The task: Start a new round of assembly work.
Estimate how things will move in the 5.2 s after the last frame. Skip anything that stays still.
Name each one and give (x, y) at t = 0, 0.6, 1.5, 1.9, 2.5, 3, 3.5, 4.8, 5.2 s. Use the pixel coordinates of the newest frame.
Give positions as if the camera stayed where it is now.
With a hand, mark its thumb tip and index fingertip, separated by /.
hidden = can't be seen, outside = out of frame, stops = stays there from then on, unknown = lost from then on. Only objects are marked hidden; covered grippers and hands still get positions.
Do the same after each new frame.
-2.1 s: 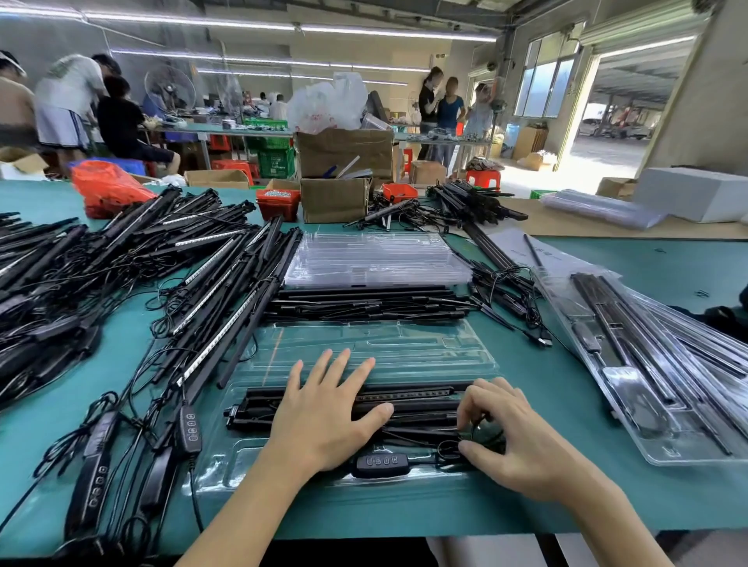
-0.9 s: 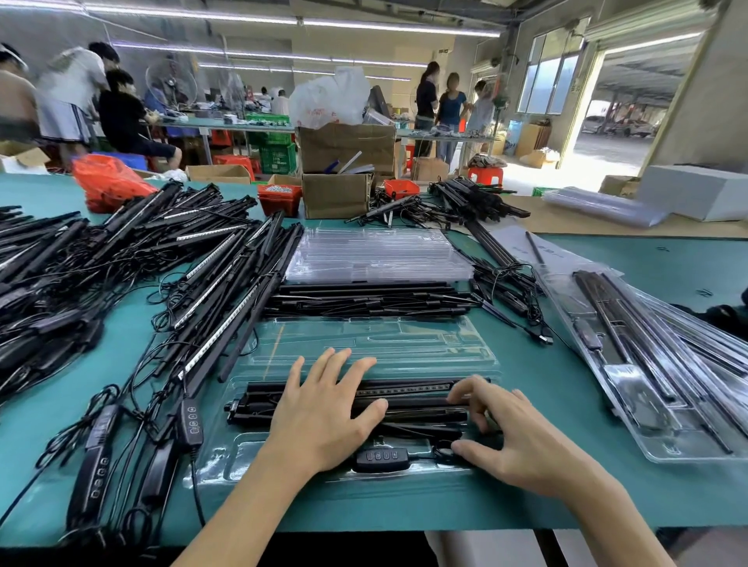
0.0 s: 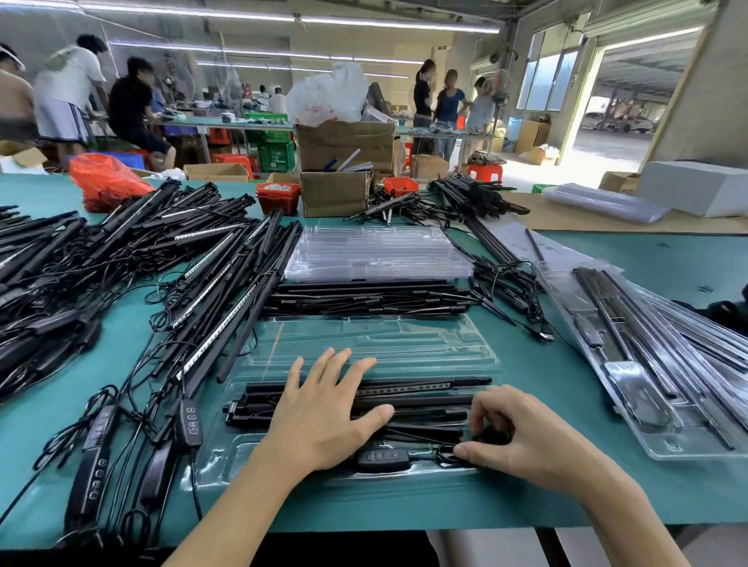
clear plastic clamshell package: (356, 402) (355, 404) (366, 403) (366, 404) (373, 387) (381, 405) (385, 404) stops
black LED bar lamp with cable and controller: (362, 412) (363, 415) (374, 420) (376, 420) (378, 406) (376, 406) (378, 401) (380, 394) (378, 395)
left hand: (387, 402)/(373, 354) (406, 419)/(377, 357) (328, 338)/(293, 316) (305, 316)/(288, 299) (216, 272)/(250, 269) (355, 354)/(340, 363) (356, 363)/(336, 347) (353, 364)/(328, 340) (351, 364)/(328, 342)
right hand: (456, 453)/(481, 436) (454, 459)/(482, 438) (473, 470)/(497, 445) (469, 469)/(495, 442) (467, 445)/(494, 427) (461, 435)/(495, 430) (479, 433)/(477, 416) (512, 420)/(509, 430) (524, 409)/(517, 408)

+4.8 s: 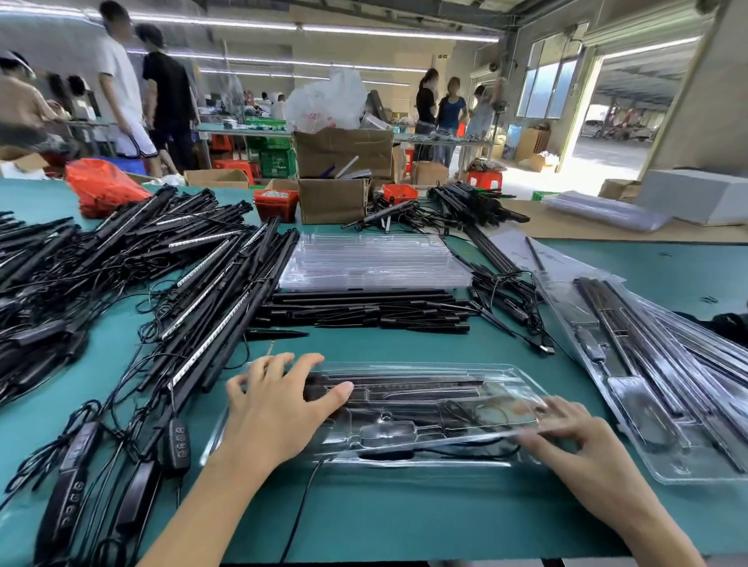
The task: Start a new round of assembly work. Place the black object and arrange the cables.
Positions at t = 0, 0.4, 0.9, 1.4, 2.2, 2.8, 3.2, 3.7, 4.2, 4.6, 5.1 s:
left hand: (345, 379)/(321, 352) (343, 379)/(321, 354) (344, 377)/(322, 358) (343, 377)/(321, 358) (342, 375)/(319, 356) (377, 409)/(358, 401) (372, 407)/(370, 382) (386, 429)/(371, 390) (386, 428)/(370, 391) (385, 421)/(366, 388) (384, 421)/(367, 387)
right hand: (510, 440)/(508, 451) (523, 428)/(515, 428) (505, 416)/(478, 413) (476, 427)/(468, 406) (461, 448)/(469, 453) (485, 439)/(476, 453) (480, 453)/(504, 455) (496, 468)/(512, 409) (516, 416)/(530, 444) (515, 424)/(534, 439) (520, 417)/(532, 431)

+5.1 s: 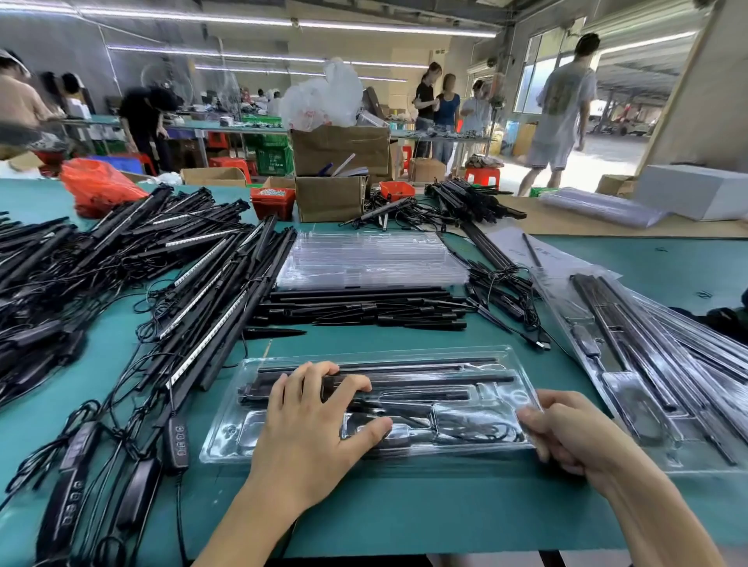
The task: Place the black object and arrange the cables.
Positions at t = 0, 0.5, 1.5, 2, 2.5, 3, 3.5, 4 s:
clear plastic clamshell package: (372, 406) (371, 402) (369, 401) (366, 400) (367, 398) (372, 400) (376, 399) (391, 403)
black LED bar lamp with cable and controller: (369, 397) (369, 395) (368, 394) (364, 393) (365, 391) (369, 394) (372, 393) (388, 396)
left hand: (383, 418)/(366, 384) (382, 414)/(367, 382) (383, 408)/(367, 380) (376, 405)/(361, 380) (376, 401)/(364, 379) (375, 409)/(373, 359) (360, 389)/(368, 350) (382, 399)/(385, 356)
right hand: (518, 412)/(530, 426) (518, 406)/(529, 413) (510, 401)/(527, 409) (517, 418)/(520, 418) (512, 407)/(519, 420) (426, 376)/(441, 344) (381, 397)/(399, 364) (386, 408)/(414, 367)

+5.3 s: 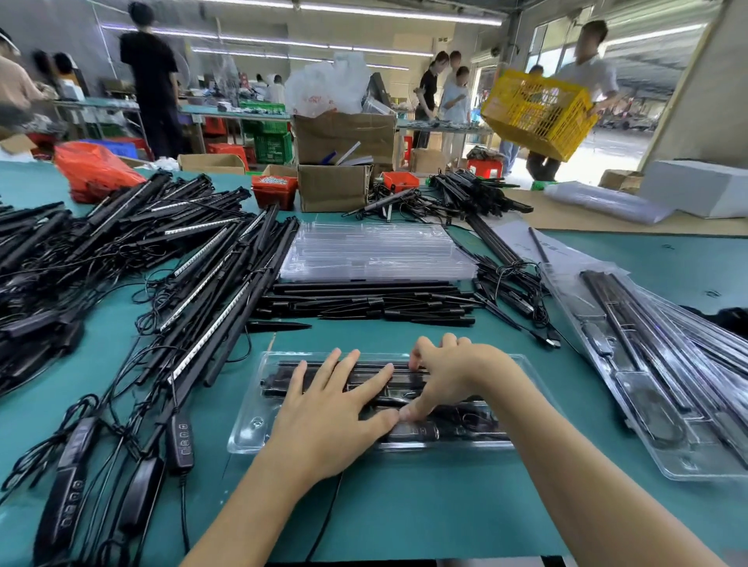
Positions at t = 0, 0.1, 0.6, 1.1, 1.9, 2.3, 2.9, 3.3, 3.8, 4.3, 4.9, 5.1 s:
clear plastic clamshell package: (395, 401) (396, 401) (397, 401) (393, 401) (401, 395) (400, 394) (398, 395) (409, 381) (410, 381) (413, 378) stops
black LED bar lamp with cable and controller: (392, 394) (392, 394) (392, 394) (391, 393) (400, 386) (400, 386) (400, 388) (410, 373) (411, 374) (413, 372) stops
left hand: (396, 406)/(392, 358) (397, 408)/(393, 357) (410, 419)/(393, 356) (407, 416)/(392, 354) (360, 455)/(334, 480) (353, 493)/(341, 466) (248, 443)/(217, 490) (247, 377)/(243, 392) (245, 378)/(257, 386) (258, 406)/(259, 396) (269, 401)/(281, 373) (279, 410)/(280, 378)
right hand: (395, 420)/(414, 366) (398, 419)/(414, 364) (406, 414)/(419, 356) (402, 417)/(414, 362) (403, 408)/(421, 356) (405, 408)/(420, 358) (409, 407)/(421, 357) (417, 393)/(434, 346) (417, 391)/(430, 349) (427, 353)/(434, 347) (437, 354)/(431, 343) (436, 355)/(431, 347)

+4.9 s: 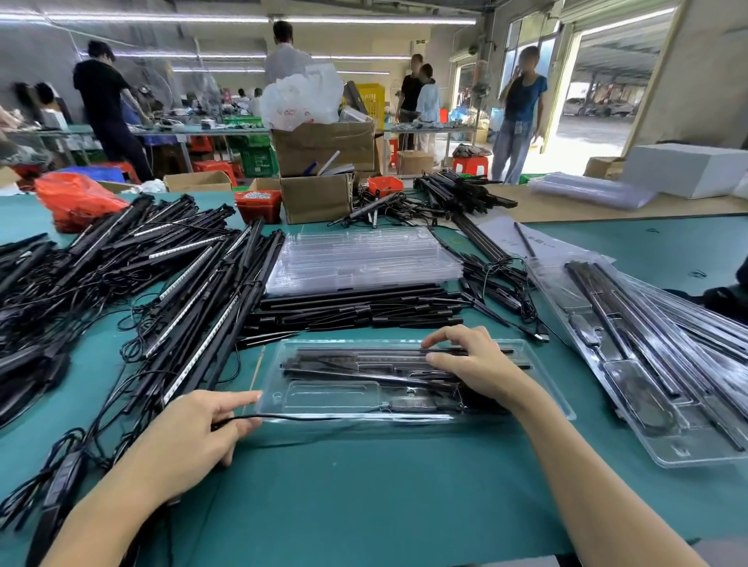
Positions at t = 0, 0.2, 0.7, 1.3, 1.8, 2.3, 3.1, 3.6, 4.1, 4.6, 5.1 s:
clear plastic clamshell package: (409, 380) (409, 381) (409, 382) (407, 382) (409, 382) (405, 382) (382, 346) (449, 280) (623, 241) (625, 303) (623, 310)
black LED bar lamp with cable and controller: (407, 374) (406, 375) (407, 377) (406, 376) (407, 377) (402, 377) (380, 342) (440, 276) (620, 238) (625, 303) (623, 307)
left hand: (260, 418)/(270, 388) (268, 426)/(269, 394) (256, 423)/(270, 387) (240, 396)/(252, 404) (299, 411)/(293, 374) (329, 399)/(343, 398) (310, 386)/(322, 374) (298, 394)/(286, 363) (291, 403)/(288, 385) (298, 409)/(296, 407) (303, 411)/(299, 408)
right hand: (426, 356)/(420, 346) (425, 357)/(419, 349) (426, 356)/(421, 350) (425, 360)/(422, 353) (418, 370)/(421, 353) (495, 343)/(517, 334) (383, 340)/(385, 353) (438, 286)/(445, 286) (594, 237)/(591, 249) (594, 291)/(580, 303) (605, 286)/(572, 282)

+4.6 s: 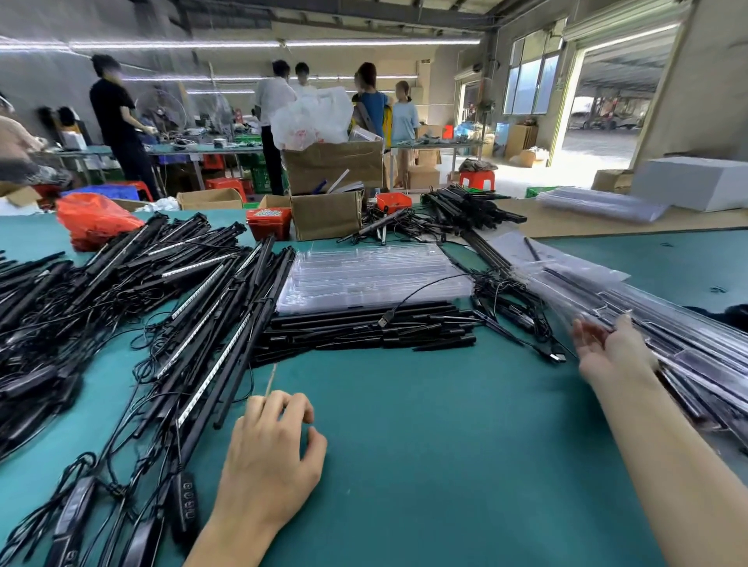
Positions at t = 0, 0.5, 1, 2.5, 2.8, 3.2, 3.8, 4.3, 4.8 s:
black LED bar lamp with cable and controller: (649, 324) (647, 327) (652, 330) (629, 317) stops
left hand: (312, 434)/(310, 432) (316, 436)/(313, 433) (319, 435)/(314, 435) (297, 337)/(291, 342) (321, 321)/(313, 304) (326, 314)/(305, 303) (328, 310)/(320, 293) (332, 308)/(307, 309) (332, 293)/(313, 307)
right hand: (614, 311)/(599, 323) (625, 304)/(590, 301) (591, 291)/(592, 286) (461, 350)/(470, 374) stops

